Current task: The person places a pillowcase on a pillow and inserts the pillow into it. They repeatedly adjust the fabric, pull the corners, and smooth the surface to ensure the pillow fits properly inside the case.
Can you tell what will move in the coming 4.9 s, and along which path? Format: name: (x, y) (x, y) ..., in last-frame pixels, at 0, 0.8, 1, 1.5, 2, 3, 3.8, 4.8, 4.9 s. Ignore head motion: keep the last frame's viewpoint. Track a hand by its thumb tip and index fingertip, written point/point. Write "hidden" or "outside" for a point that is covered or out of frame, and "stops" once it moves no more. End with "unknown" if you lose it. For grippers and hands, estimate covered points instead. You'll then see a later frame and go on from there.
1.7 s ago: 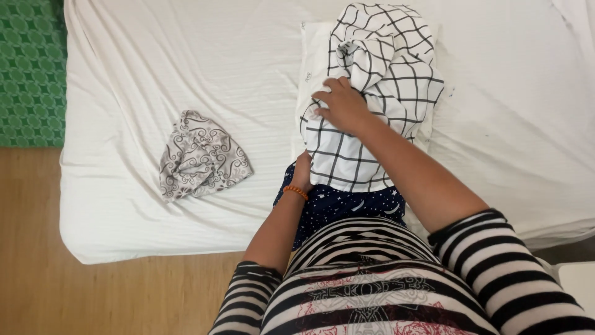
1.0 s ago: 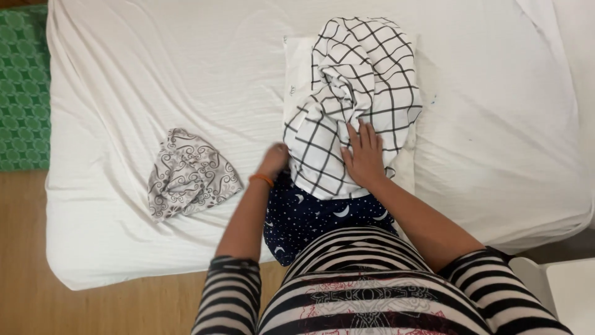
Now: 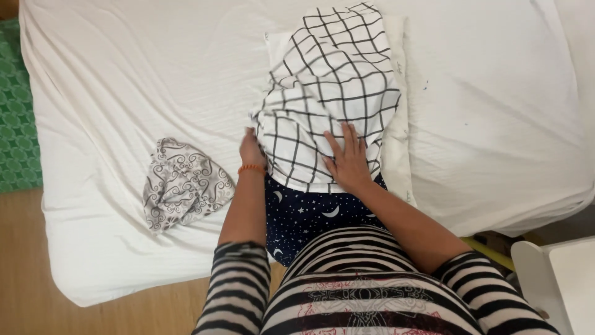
white grid-patterned pillowcase: (330, 102) (324, 100) (320, 97) (303, 64) (292, 90) (297, 100) (314, 92) (308, 94) (308, 93)
navy moon-and-star pillow: (318, 209) (323, 198) (320, 194) (324, 160) (364, 152) (377, 163) (375, 160) (383, 146) (383, 145)
left hand: (245, 128)/(257, 127) (268, 151)/(259, 131) (274, 156)/(262, 131) (251, 116)/(279, 114) (299, 173)/(294, 171) (348, 119)/(353, 116) (310, 160)/(304, 150) (315, 171)/(312, 160) (304, 173)/(300, 164)
right hand: (324, 157)/(327, 130) (363, 153)/(376, 147) (350, 159)/(361, 152) (342, 88)/(349, 68) (348, 128)/(355, 99) (341, 161)/(337, 144) (376, 127)/(384, 108) (343, 139)/(344, 114) (344, 143)/(346, 124)

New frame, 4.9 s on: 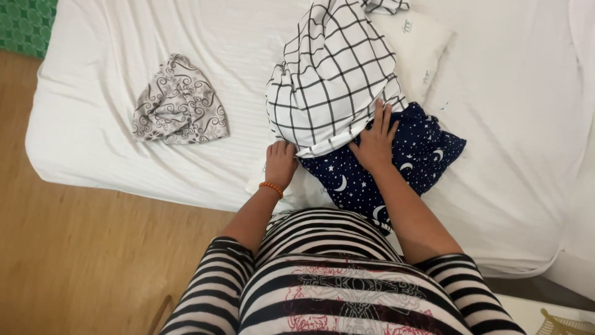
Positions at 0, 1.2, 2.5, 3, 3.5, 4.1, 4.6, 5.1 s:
white grid-patterned pillowcase: (333, 79) (312, 49) (348, 63) (351, 61) (364, 82) (372, 101) (362, 107) (353, 100)
navy moon-and-star pillow: (386, 163) (347, 148) (330, 171) (342, 174) (337, 182) (344, 192) (335, 201) (332, 196)
left hand: (297, 160)/(297, 149) (290, 131)/(280, 111) (333, 166)/(338, 139) (365, 157)/(372, 127) (363, 163)/(365, 137) (295, 113)/(309, 111) (291, 142)/(294, 146) (292, 150)/(293, 148)
right hand: (348, 145)/(358, 127) (363, 98)/(366, 74) (389, 145)/(397, 123) (402, 117)/(411, 102) (384, 163)/(389, 161) (390, 197)/(398, 197) (385, 187)/(387, 184) (415, 161)/(407, 161)

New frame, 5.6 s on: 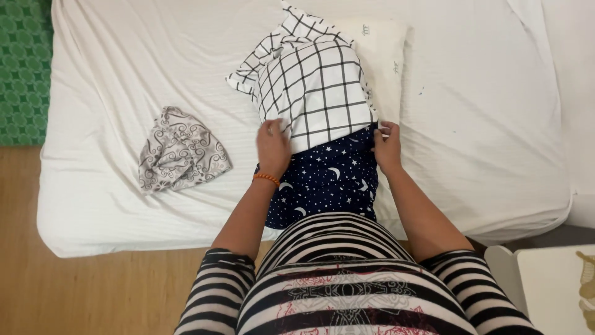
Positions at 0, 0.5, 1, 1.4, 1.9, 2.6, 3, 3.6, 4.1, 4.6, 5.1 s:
white grid-patterned pillowcase: (311, 88) (315, 96) (316, 96) (319, 103) (311, 110) (320, 112) (315, 112) (323, 108) (331, 105) stops
navy moon-and-star pillow: (325, 175) (320, 186) (312, 188) (319, 191) (319, 198) (319, 198) (322, 197) (327, 197) (335, 193) stops
left hand: (285, 138)/(279, 124) (353, 144)/(355, 129) (352, 147)/(365, 132) (355, 174)/(368, 166) (346, 190)/(366, 173) (358, 183)/(359, 171) (348, 187)/(356, 180) (349, 180)/(359, 154) (298, 157)/(300, 149) (301, 144)/(302, 140) (291, 152)/(290, 142)
right hand: (374, 132)/(380, 123) (379, 134)/(377, 132) (363, 170)/(362, 168) (380, 134)/(376, 138) (345, 89)/(348, 96) (374, 135)/(371, 132) (367, 137)/(372, 141) (361, 165)/(367, 144) (362, 177)/(371, 168) (354, 167)/(362, 149) (367, 156)/(368, 145)

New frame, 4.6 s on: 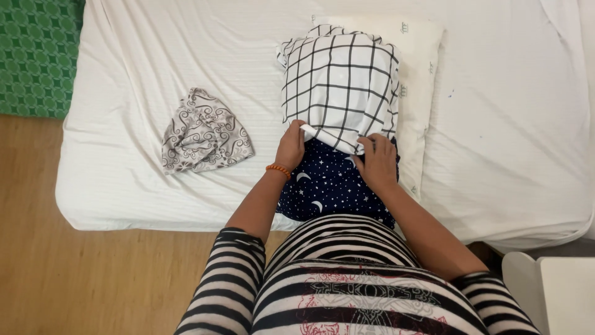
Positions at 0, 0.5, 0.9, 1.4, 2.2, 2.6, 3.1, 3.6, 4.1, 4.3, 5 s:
white grid-patterned pillowcase: (339, 88) (337, 90) (331, 92) (333, 92) (338, 79) (342, 33) (330, 84) (336, 83) (326, 57) (282, 33) (271, 83)
navy moon-and-star pillow: (335, 179) (333, 182) (327, 185) (330, 183) (334, 173) (374, 122) (369, 159) (370, 161) (351, 133) (357, 122) (356, 136)
left hand: (303, 130)/(303, 126) (292, 138)/(292, 127) (317, 143)/(320, 135) (270, 146)/(274, 135) (286, 131)/(292, 127) (304, 76)/(313, 76) (317, 139)/(322, 139) (309, 135)/(310, 133) (287, 112)/(292, 106) (279, 58)/(277, 44) (325, 128)/(324, 113)
right hand: (354, 157)/(364, 139) (368, 147)/(369, 136) (347, 148)/(349, 123) (383, 146)/(375, 130) (387, 142)/(394, 126) (459, 85)/(452, 71) (371, 150)/(374, 128) (355, 155)/(339, 134) (380, 87)/(373, 74) (402, 66)/(402, 48) (415, 140)/(410, 131)

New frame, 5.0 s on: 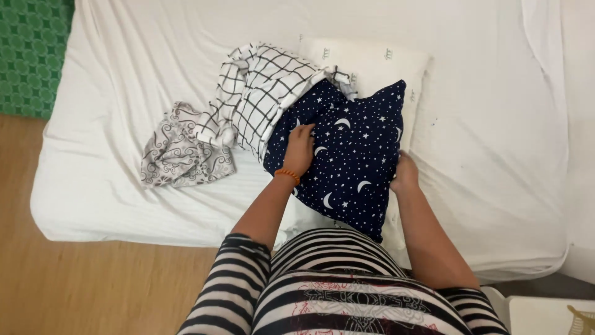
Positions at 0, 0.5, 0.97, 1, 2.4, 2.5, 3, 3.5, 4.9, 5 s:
white grid-patterned pillowcase: (262, 95) (260, 93) (264, 99) (265, 100) (270, 137) (272, 139) (271, 136) (271, 135) (276, 132) (287, 130)
navy moon-and-star pillow: (342, 149) (335, 147) (341, 151) (342, 152) (363, 161) (363, 163) (367, 158) (367, 158) (365, 169) (365, 169)
left hand: (313, 140)/(312, 125) (271, 147)/(259, 142) (280, 139)/(279, 137) (285, 135)/(285, 132) (326, 183)/(310, 159) (328, 184)/(312, 160) (331, 187)/(313, 163) (331, 187)/(314, 163) (332, 184)/(327, 175) (334, 188)/(329, 176)
right hand: (398, 155)/(394, 146) (302, 189)/(298, 153) (319, 145)/(315, 124) (319, 140)/(316, 119) (331, 190)/(323, 164) (331, 190)/(324, 165) (333, 191)/(327, 168) (333, 191)/(326, 167) (347, 101)/(336, 102) (364, 102)/(352, 100)

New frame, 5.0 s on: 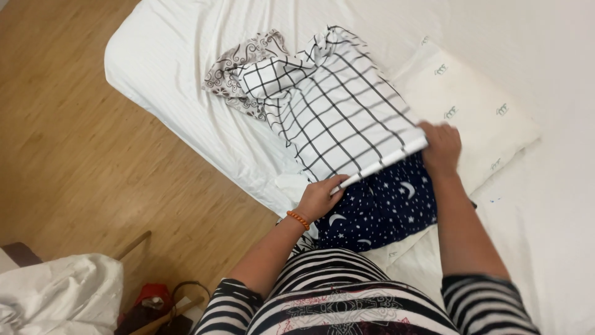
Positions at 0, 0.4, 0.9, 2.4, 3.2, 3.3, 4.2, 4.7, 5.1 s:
white grid-patterned pillowcase: (339, 112) (346, 114) (347, 108) (364, 71) (413, 33) (402, 60) (384, 99) (379, 111) (396, 119)
navy moon-and-star pillow: (381, 200) (370, 209) (362, 209) (343, 209) (531, 189) (497, 193) (486, 212) (535, 264) (535, 264)
left hand: (343, 191)/(346, 178) (327, 192)/(327, 181) (317, 182)/(304, 172) (306, 106)/(324, 84) (549, 119)/(556, 87) (478, 144)/(492, 108) (409, 187)/(415, 177) (391, 196)/(390, 186) (398, 199)/(395, 188)
right hand: (427, 134)/(418, 125) (418, 173)/(414, 156) (416, 172)/(417, 149) (397, 167)/(385, 165) (452, 212)/(448, 202) (453, 229)/(452, 220) (395, 188)/(394, 185) (432, 136)/(420, 128) (511, 139)/(493, 124)

